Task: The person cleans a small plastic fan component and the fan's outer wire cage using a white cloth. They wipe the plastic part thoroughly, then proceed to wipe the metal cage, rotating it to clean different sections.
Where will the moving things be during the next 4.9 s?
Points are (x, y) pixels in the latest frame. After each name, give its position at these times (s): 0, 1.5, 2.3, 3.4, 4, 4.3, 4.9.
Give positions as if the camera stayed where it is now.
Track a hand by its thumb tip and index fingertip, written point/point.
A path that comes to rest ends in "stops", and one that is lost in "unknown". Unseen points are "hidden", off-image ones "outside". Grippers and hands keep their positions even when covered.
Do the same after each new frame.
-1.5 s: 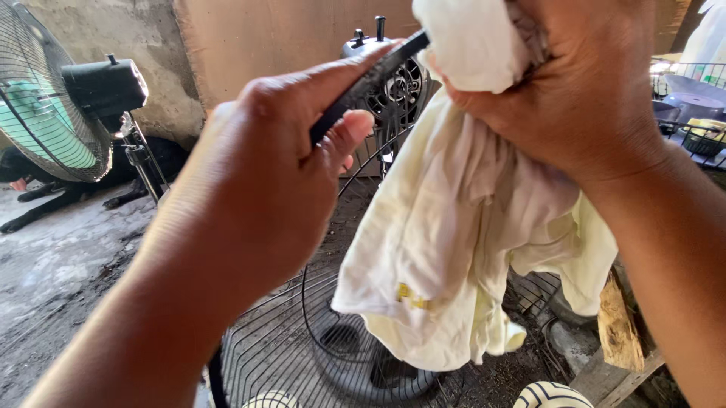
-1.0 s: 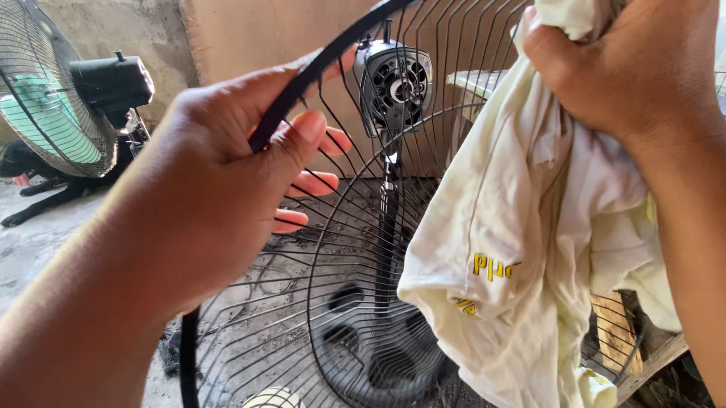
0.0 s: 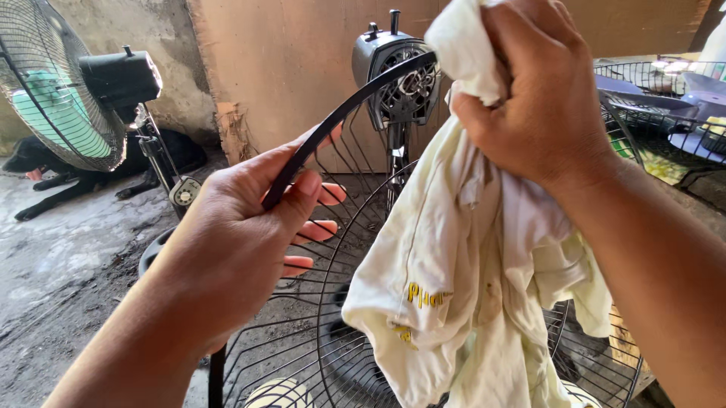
black wire fan cage: (442, 306) (455, 298) (441, 304) (406, 322) (417, 310) (416, 309) (404, 322)
white cloth with yellow lettering: (476, 244) (439, 264) (487, 254) (461, 290) (414, 282) (413, 281) (450, 289)
left hand: (317, 178)/(334, 160) (331, 183)/(344, 148) (372, 128)/(355, 121) (350, 159)/(356, 138) (355, 154)/(354, 129) (354, 156)/(358, 133) (341, 166)/(344, 145)
right hand: (463, 89)/(473, 41) (416, 130)/(414, 73) (478, 106)/(495, 76) (478, 166)/(496, 126) (380, 163)/(377, 98) (392, 156)/(388, 96) (461, 164)/(482, 110)

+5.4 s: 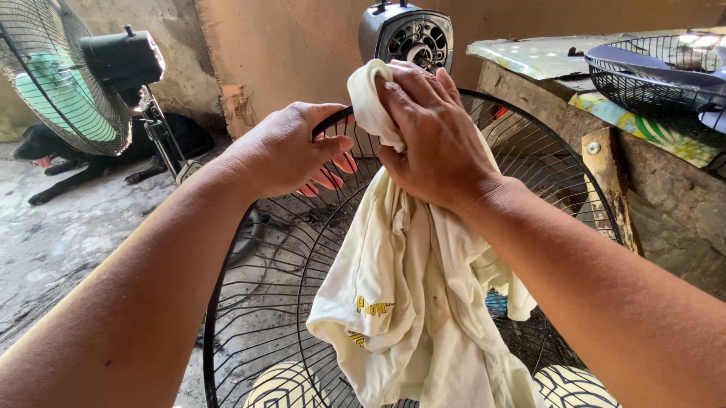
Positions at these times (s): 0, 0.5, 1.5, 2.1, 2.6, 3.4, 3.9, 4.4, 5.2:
black wire fan cage: (417, 304) (411, 309) (407, 307) (430, 281) (434, 295) (407, 320) (401, 328) (399, 322) (394, 325)
white cloth with yellow lettering: (414, 272) (456, 269) (447, 265) (486, 247) (468, 260) (419, 280) (447, 283) (434, 283) (450, 286)
left hand: (356, 141)/(354, 114) (351, 150)/(357, 127) (341, 148)/(347, 126) (321, 150)/(331, 122) (300, 182)/(296, 175) (352, 138)/(353, 134) (356, 144)/(360, 144) (348, 149)/(352, 150) (343, 151)/(350, 151)
right hand: (387, 148)/(384, 74) (465, 138)/(470, 92) (456, 127)/(464, 91) (485, 90)/(495, 73) (435, 110)/(430, 70) (364, 154)/(361, 86) (447, 147)/(462, 87) (425, 147)/(442, 91) (470, 153)/(472, 127)

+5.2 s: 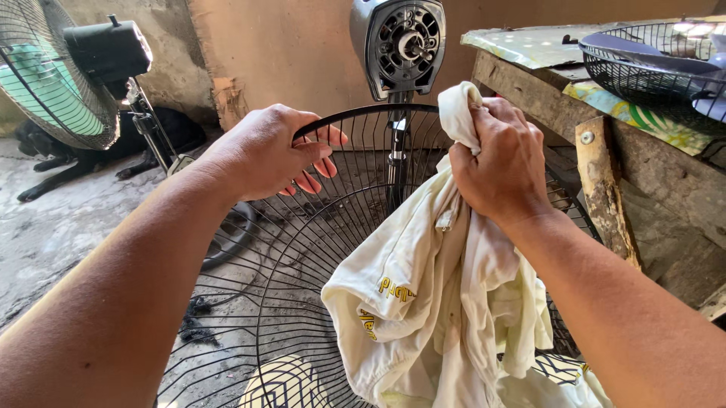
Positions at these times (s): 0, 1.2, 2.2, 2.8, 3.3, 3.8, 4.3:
black wire fan cage: (386, 317) (387, 318) (387, 322) (388, 319) (366, 312) (462, 282) (425, 314)
white cloth with yellow lettering: (442, 278) (410, 277) (403, 280) (416, 274) (453, 273) (496, 251) (424, 279)
left hand: (332, 141)/(339, 142) (328, 142)/(338, 142) (330, 144)/(332, 146) (325, 144)/(333, 144) (317, 140)/(320, 145) (301, 184)/(315, 171) (296, 175)/(282, 146)
right hand: (462, 143)/(464, 115) (405, 136)/(405, 96) (369, 138)/(366, 81) (407, 133)/(410, 80) (475, 127)/(488, 105) (449, 84)/(448, 49) (363, 121)/(347, 82)

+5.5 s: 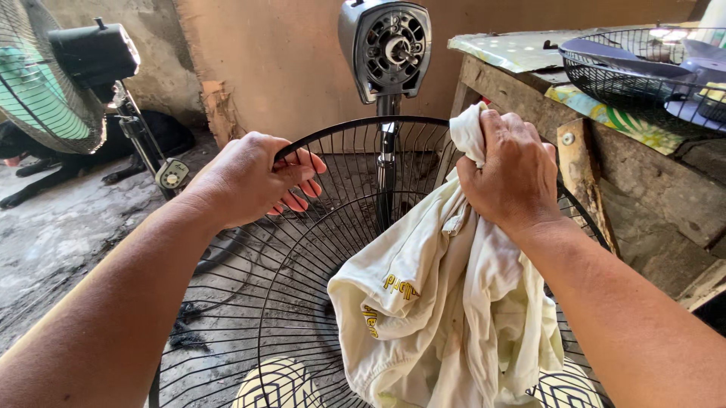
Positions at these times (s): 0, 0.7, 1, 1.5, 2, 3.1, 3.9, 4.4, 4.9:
black wire fan cage: (391, 323) (408, 317) (410, 319) (396, 320) (394, 322) (387, 319) (408, 306) (383, 312) (447, 273)
white cloth with yellow lettering: (448, 289) (379, 290) (376, 292) (432, 281) (431, 282) (411, 274) (371, 269) (436, 265) (453, 237)
left hand: (316, 168)/(317, 177) (320, 161)/(319, 177) (314, 163)/(311, 170) (322, 161)/(320, 175) (320, 157)/(316, 175) (312, 165)/(314, 174) (306, 164)/(303, 165) (299, 164)/(301, 175) (274, 174)/(289, 178)
right hand: (466, 157)/(483, 119) (325, 165)/(314, 110) (319, 164)/(314, 107) (448, 143)/(459, 113) (436, 141)/(444, 107) (411, 145)/(420, 99) (322, 169)/(308, 103) (442, 136)/(450, 89) (427, 75)/(418, 15)

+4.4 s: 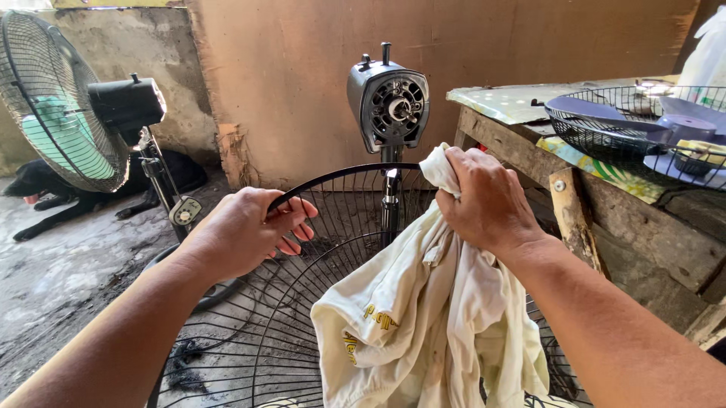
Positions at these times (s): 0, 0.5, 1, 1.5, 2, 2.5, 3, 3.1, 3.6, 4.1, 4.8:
black wire fan cage: (386, 351) (446, 314) (406, 335) (399, 346) (401, 340) (417, 335) (398, 339) (398, 339) (410, 339) (415, 339) (408, 336)
white cloth with yellow lettering: (437, 306) (452, 280) (389, 301) (403, 306) (427, 301) (386, 307) (438, 300) (438, 300) (403, 306) (396, 303) (433, 297)
left hand: (311, 211)/(312, 220) (289, 220)/(302, 223) (279, 226)/(265, 187) (322, 200)/(323, 206) (332, 193)/(327, 205) (339, 183)/(333, 194) (333, 194)/(329, 205) (332, 195)/(328, 206) (333, 190)/(335, 198) (338, 186)/(337, 197) (328, 192)/(334, 199)
right hand: (439, 186)/(446, 145) (425, 135)/(416, 88) (340, 178)/(316, 140) (388, 166)/(385, 119) (423, 164)/(430, 124) (347, 185)/(344, 131) (459, 172)/(474, 139) (463, 173)/(479, 139) (378, 173)/(384, 120) (384, 170)/(385, 120) (449, 163)/(465, 127)

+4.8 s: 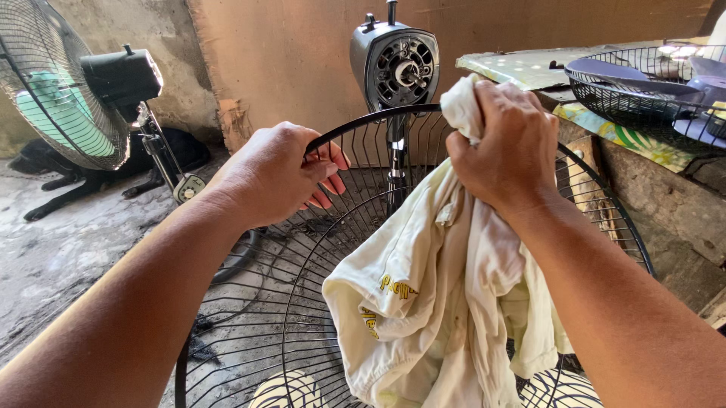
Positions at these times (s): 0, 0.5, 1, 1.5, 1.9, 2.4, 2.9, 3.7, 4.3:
black wire fan cage: (417, 312) (432, 312) (414, 315) (444, 292) (444, 300) (401, 324) (398, 328) (386, 324) (405, 317)
white cloth with yellow lettering: (442, 272) (386, 290) (432, 274) (466, 251) (438, 265) (394, 283) (419, 286) (435, 279) (363, 289)
left hand: (332, 162)/(338, 170) (341, 154)/(334, 173) (337, 165)/(335, 177) (313, 175)/(320, 177) (277, 238)/(282, 224) (343, 161)/(332, 156) (332, 161)/(335, 171) (326, 165)/(324, 175) (314, 164)/(313, 157)
right hand: (461, 131)/(479, 91) (340, 160)/(339, 96) (442, 134)/(463, 83) (476, 96)/(495, 58) (409, 123)/(408, 75) (345, 153)/(337, 93) (415, 150)/(423, 97) (449, 128)/(466, 108) (297, 145)/(297, 120)

